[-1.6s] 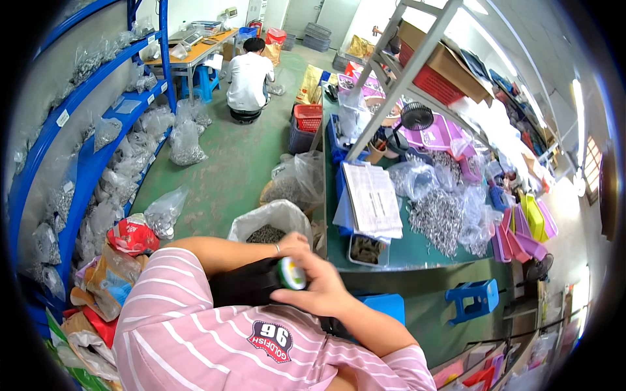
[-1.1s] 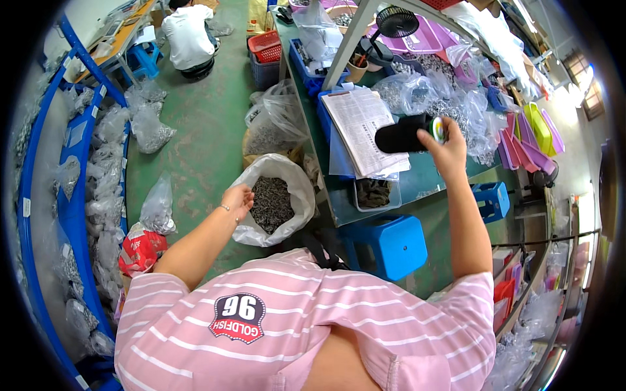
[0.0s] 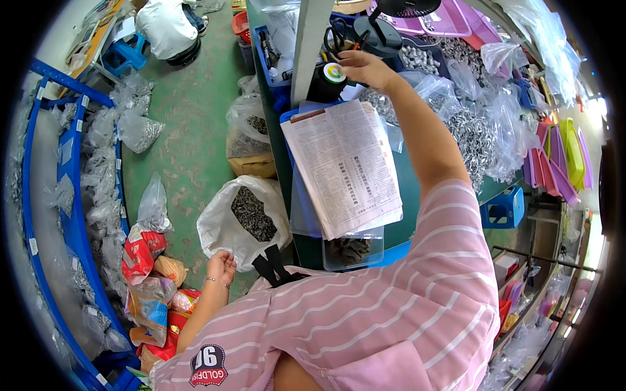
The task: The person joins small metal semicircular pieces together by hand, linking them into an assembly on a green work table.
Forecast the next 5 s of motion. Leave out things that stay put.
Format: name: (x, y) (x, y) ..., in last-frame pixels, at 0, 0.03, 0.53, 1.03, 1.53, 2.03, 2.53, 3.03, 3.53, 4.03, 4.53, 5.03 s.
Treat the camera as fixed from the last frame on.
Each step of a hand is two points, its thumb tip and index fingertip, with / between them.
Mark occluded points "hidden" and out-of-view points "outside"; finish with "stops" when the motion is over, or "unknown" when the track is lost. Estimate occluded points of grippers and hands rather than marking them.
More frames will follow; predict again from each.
open clear plastic bag of metal pieces: (419, 106) (419, 106) (419, 106) (404, 93) (416, 103) stops
left hand: (225, 250)/(224, 251) (225, 250)/(224, 250) (219, 251)/(219, 252) (222, 245)/(221, 244) (277, 209)/(273, 200) (304, 212)/(302, 204) (291, 254)/(294, 238) (361, 333)/(374, 334) (385, 335)/(381, 327) (367, 326)/(363, 318) (367, 318)/(364, 311) (402, 250)/(413, 234)
right hand: (342, 72)/(341, 57) (348, 68)/(348, 57) (392, 80)/(419, 70) (391, 61)/(397, 60) (393, 176)/(399, 176) (368, 212)/(392, 197) (349, 330)/(348, 331) (368, 318)/(368, 316) (361, 338)/(360, 337) (360, 333)/(359, 333) (363, 330)/(362, 330) (389, 319)/(388, 318)

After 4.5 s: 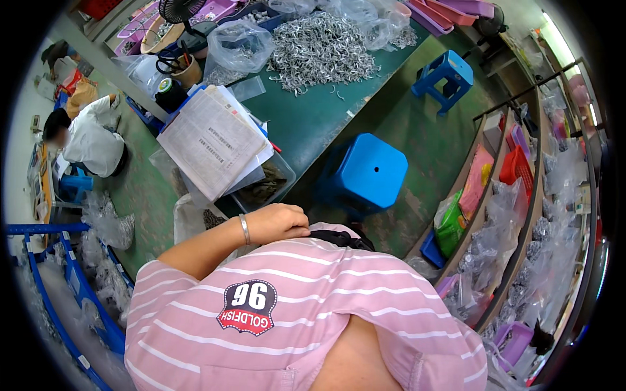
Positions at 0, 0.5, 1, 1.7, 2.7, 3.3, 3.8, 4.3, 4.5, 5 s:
left hand: (306, 235)/(303, 232) (318, 160)/(315, 140) (316, 148)/(306, 132) (320, 153)/(309, 136) (317, 158)/(307, 141) (316, 160)/(305, 141) (317, 161)/(308, 141) (307, 179)/(297, 159) (308, 180)/(298, 161) (315, 183)/(305, 164)
right hand: (388, 266)/(388, 267) (401, 240)/(401, 240) (342, 109)/(341, 94) (328, 111)/(323, 100) (327, 112)/(321, 99) unknown

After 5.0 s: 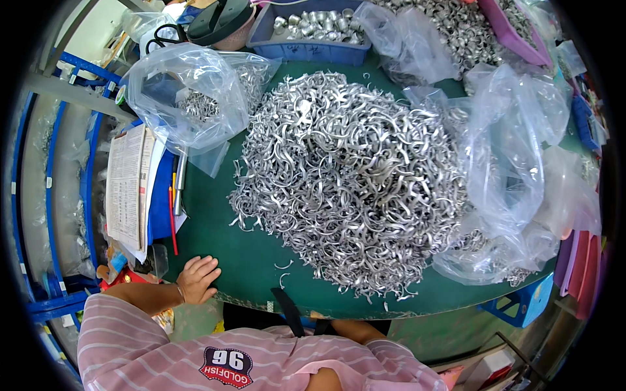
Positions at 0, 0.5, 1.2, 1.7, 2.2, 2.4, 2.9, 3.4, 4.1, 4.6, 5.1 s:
blue plastic stool: (305, 322) hidden hidden hidden hidden hidden hidden (284, 301) hidden hidden hidden
small bunch of curved metal pieces: hidden hidden hidden (262, 187) (288, 156) (281, 171) (273, 238) (246, 256) (239, 259) stops
curved silver metal piece: (284, 266) (284, 266) (284, 266) (284, 266) (284, 266) (284, 266) (284, 266) (284, 266) (287, 272) (279, 301) (285, 308)
curved silver metal piece: (283, 279) (283, 279) (283, 279) (283, 279) (283, 279) (283, 279) (283, 279) (283, 279) (267, 276) hidden hidden
left hand: (213, 292)/(218, 272) (213, 296)/(218, 277) (220, 286)/(225, 266) (227, 274)/(226, 255) (289, 170)/(279, 141) (278, 188)/(272, 161) (256, 240)/(267, 235) (235, 258)/(237, 249) (261, 276)/(261, 272) (279, 303)/(281, 293) (277, 301)/(276, 299)
right hand: (346, 317)/(347, 306) (342, 309)/(344, 298) (349, 288)/(351, 276) (340, 298)/(338, 282) (293, 312)/(293, 303) (285, 271)/(278, 258) (294, 303)/(278, 292) (319, 345)/(318, 339) (295, 271)/(299, 271) (291, 299)/(287, 300) (292, 309)/(299, 301)

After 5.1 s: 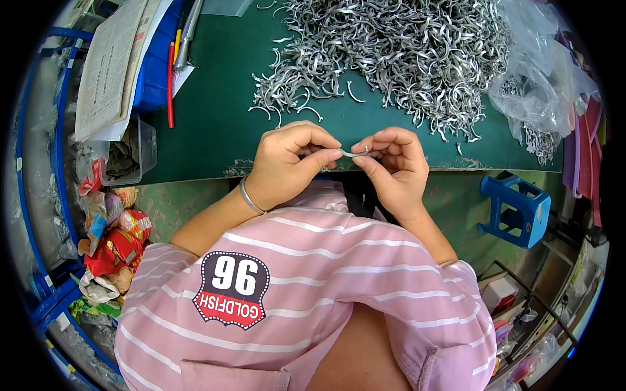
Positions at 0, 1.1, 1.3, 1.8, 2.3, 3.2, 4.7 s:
curved silver metal piece: (352, 154) (335, 151) (335, 151) (335, 151) hidden hidden hidden
curved silver metal piece: hidden hidden hidden (311, 111) (323, 137) (333, 145) hidden
left hand: (333, 154)/(333, 151) (329, 150)/(335, 144) (327, 154)/(331, 147) (299, 142)/(299, 136) (310, 143)/(313, 132) (298, 112)/(298, 104) (315, 142)/(315, 131)
right hand: (358, 160)/(372, 140) (356, 150)/(374, 131) (354, 154)/(368, 139) (328, 118)/(332, 114) (331, 139)/(338, 130) (352, 140)/(348, 133) (336, 139)/(335, 132)

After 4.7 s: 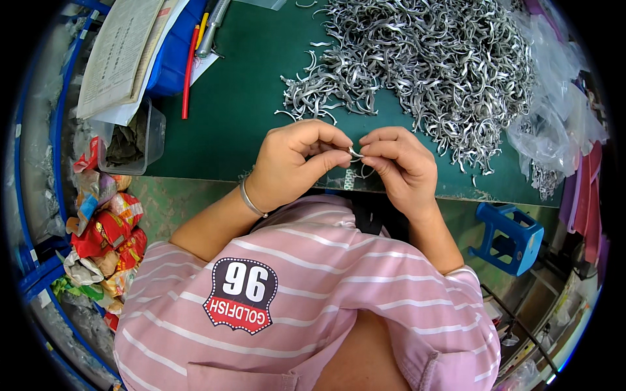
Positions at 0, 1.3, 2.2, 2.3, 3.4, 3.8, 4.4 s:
curved silver metal piece: hidden (338, 118) (343, 133) (344, 133) hidden hidden hidden
curved silver metal piece: hidden hidden hidden hidden (347, 108) (351, 118) (346, 122)
left hand: (342, 157)/(344, 146) (311, 127)/(315, 110) (335, 135)/(331, 115) (336, 136)/(332, 115) (317, 106)/(316, 89) (336, 123)/(336, 111) (335, 123)/(335, 104)
right hand: (363, 157)/(365, 150) (352, 128)/(355, 124) (352, 140)/(359, 121) (353, 139)/(359, 122) (361, 114)/(359, 106) (362, 119)/(356, 109) (355, 130)/(367, 98)

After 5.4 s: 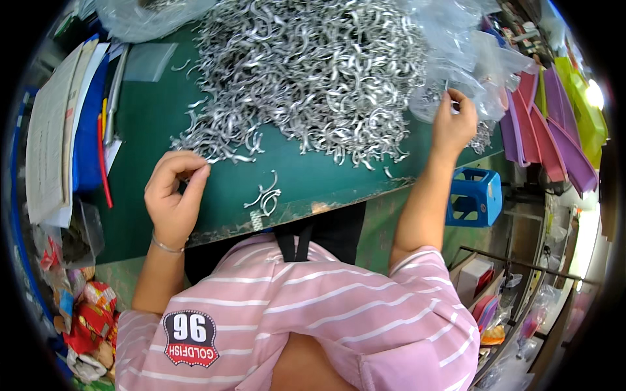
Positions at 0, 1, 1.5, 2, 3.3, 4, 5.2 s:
curved silver metal piece: hidden (237, 164) (240, 178) (239, 171) (242, 173) hidden hidden
left hand: (204, 168)/(200, 164) (224, 171)/(220, 157) (235, 183)/(230, 169) (234, 181)/(227, 173) (231, 176)/(222, 167) (201, 169)/(190, 156) (230, 174)/(226, 164)
right hand: (444, 95)/(446, 94) (257, 165)/(253, 160) (251, 168)/(246, 173) (249, 173)/(242, 165) (242, 179)/(238, 167) (418, 92)/(422, 91) (245, 168)/(243, 160)

